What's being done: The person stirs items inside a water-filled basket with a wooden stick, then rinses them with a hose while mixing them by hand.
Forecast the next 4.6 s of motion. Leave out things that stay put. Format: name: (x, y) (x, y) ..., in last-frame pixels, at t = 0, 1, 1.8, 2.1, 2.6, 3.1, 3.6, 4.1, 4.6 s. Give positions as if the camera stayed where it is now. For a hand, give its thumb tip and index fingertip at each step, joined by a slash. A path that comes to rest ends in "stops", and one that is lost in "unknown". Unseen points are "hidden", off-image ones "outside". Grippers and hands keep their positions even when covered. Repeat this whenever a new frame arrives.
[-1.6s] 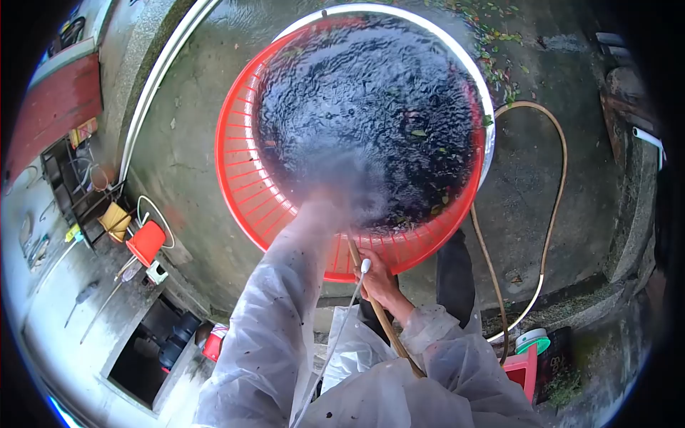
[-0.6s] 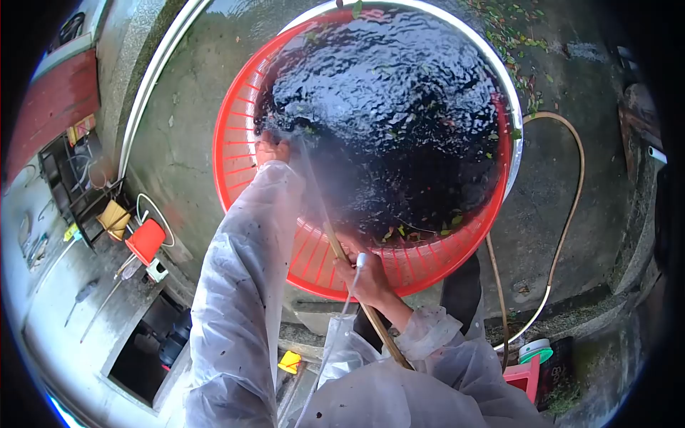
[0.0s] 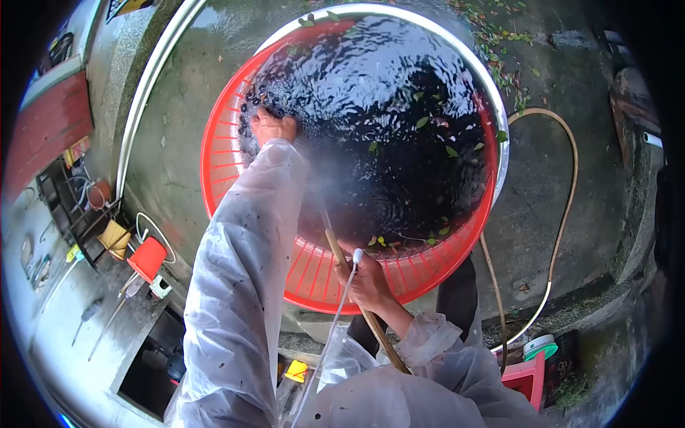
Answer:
tan garden hose: (365, 311) (422, 305) (431, 318) (438, 317) (451, 314) (454, 308) (447, 306) (443, 303) (437, 311)
left hand: (287, 118)/(262, 108) (349, 123)/(324, 102) (402, 162)/(390, 145) (401, 169)/(383, 152) (414, 185)/(401, 181) (434, 177)/(424, 173) (430, 161)/(424, 167) (415, 182)/(400, 172) (363, 228)/(354, 218)
right hand: (338, 264)/(335, 242) (398, 249)/(402, 220) (415, 262)/(417, 240) (429, 262)/(431, 246) (449, 260)/(451, 245) (452, 256)/(456, 241) (443, 255)/(444, 238) (436, 255)/(438, 236) (430, 260)/(432, 243)

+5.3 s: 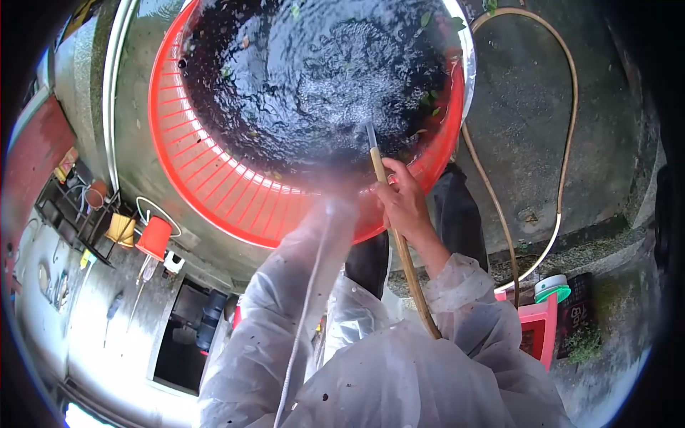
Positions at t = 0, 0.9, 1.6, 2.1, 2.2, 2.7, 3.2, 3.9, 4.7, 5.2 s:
tan garden hose: (400, 244) (334, 298) (286, 288) (284, 283) (286, 285) (306, 293) (388, 322) (483, 284) (503, 271) (463, 273)
left hand: (372, 172)/(366, 158) (283, 166)/(274, 157) (237, 141)/(227, 136) (216, 117)/(208, 113) (220, 108)/(210, 104) (256, 115)/(256, 118) (351, 134)/(338, 135) (433, 29)/(438, 37) outside (347, 34)/(334, 10)
right hand: (381, 185)/(384, 165) (295, 252)/(293, 249) (250, 239)/(244, 216) (251, 226)/(246, 199) (255, 224)/(249, 194) (272, 238)/(268, 209) (357, 261)/(360, 233) (469, 207)/(470, 177) (495, 186)/(494, 145) (435, 194)/(434, 158)

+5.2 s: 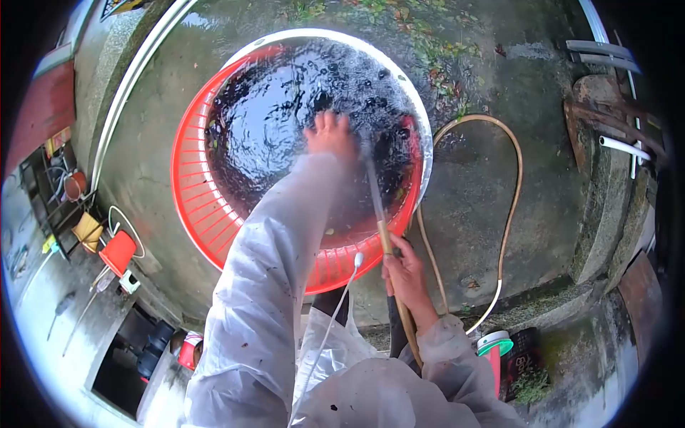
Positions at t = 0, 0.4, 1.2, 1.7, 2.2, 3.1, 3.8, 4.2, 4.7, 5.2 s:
tan garden hose: (402, 308) (358, 324) (304, 345) (312, 308) (297, 308) (304, 300) (322, 315) (323, 336) (301, 323) (291, 324)
left hand: (349, 139)/(345, 117) (304, 208)/(297, 190) (283, 217)/(290, 216) (297, 256)/(305, 254) (285, 268)/(292, 265) (289, 257)/(294, 240) (302, 277)/(299, 258) (311, 311)/(305, 287) (289, 304)/(288, 283) (278, 302)/(276, 280)
right hand: (387, 258)/(389, 236) (334, 276)/(336, 257) (283, 303)/(285, 288) (294, 261)/(300, 254) (356, 236)/(362, 224) (413, 182)/(423, 180) (361, 226)/(361, 222) (290, 200)/(291, 196) (291, 199)/(293, 195) (267, 284)/(273, 269)

